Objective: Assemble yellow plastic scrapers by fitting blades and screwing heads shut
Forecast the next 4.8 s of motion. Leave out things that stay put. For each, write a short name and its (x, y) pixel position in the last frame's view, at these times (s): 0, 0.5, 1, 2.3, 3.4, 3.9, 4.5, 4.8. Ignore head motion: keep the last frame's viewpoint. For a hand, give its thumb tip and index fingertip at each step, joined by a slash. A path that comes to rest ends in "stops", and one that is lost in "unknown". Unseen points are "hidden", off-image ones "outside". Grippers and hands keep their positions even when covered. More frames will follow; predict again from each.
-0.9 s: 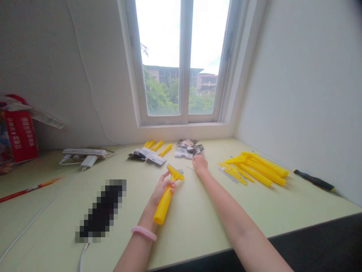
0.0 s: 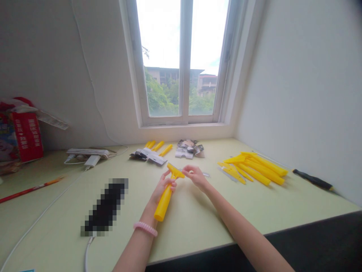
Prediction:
small clear-handled screwdriver: (204, 174) (204, 174) (204, 174) (195, 168) (198, 172) stops
right hand: (182, 171)/(183, 174) (183, 171)/(183, 172) (185, 169)/(184, 170) (197, 165)/(196, 166) (200, 165)/(200, 166) stops

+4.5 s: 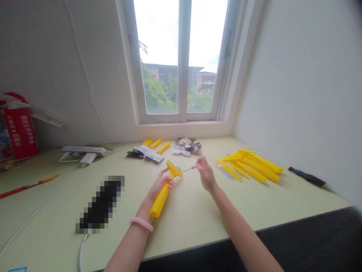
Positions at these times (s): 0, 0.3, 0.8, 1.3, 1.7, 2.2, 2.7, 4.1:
small clear-handled screwdriver: (193, 167) (194, 168) (193, 168) (193, 169) (194, 169) (192, 168) (193, 168) (200, 160)
right hand: (198, 163)/(197, 166) (196, 164)/(197, 166) (197, 163)/(197, 165) (195, 164)/(196, 167) (197, 165)/(196, 165) (196, 166)/(196, 166) (196, 166)/(194, 167) (203, 160)/(202, 160)

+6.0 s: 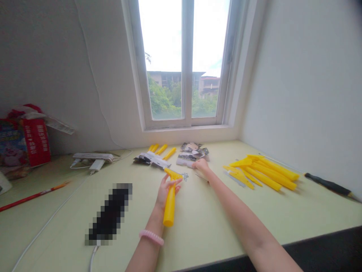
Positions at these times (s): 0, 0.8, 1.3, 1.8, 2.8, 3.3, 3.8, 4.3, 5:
yellow plastic scraper: (170, 198) (170, 198) (170, 197) (171, 185) (178, 181) (195, 194) (202, 199) (209, 205) (208, 194)
black and white packaging card: (186, 161) (184, 166) (187, 156) (199, 181) (200, 183) (190, 186) (196, 185) (189, 194) (186, 189)
left hand: (176, 181)/(170, 172) (176, 181)/(170, 172) (175, 179)/(170, 171) (165, 174)/(165, 168) (175, 174)/(175, 170) (188, 184)/(190, 178) unknown
right hand: (193, 166)/(195, 165) (193, 171)/(195, 172) (193, 161)/(193, 161) (211, 182)/(205, 175) (205, 179)/(203, 177) (201, 182)/(199, 179) (203, 178)/(199, 175) (198, 184)/(199, 183) (219, 203)/(208, 190)

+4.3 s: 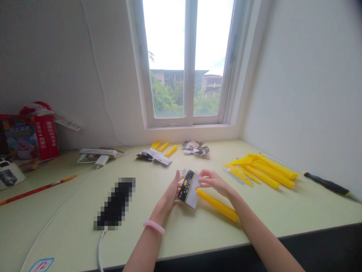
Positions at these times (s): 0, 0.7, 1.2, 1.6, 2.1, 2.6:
yellow plastic scraper: (208, 199) (207, 189) (177, 156) (171, 156) (164, 154) (170, 157)
black and white packaging card: (189, 189) (187, 185) (171, 165) (166, 163) (158, 161) (160, 160)
left hand: (186, 176)/(188, 175) (186, 184)/(186, 173) (169, 164)/(167, 161) (165, 162)/(162, 160) (158, 161)/(154, 159) (163, 162)/(158, 156)
right hand: (198, 179)/(199, 179) (217, 198)/(208, 186) (228, 185)/(221, 179) (242, 187)/(236, 184) (259, 185)/(254, 181) (257, 180)/(252, 175)

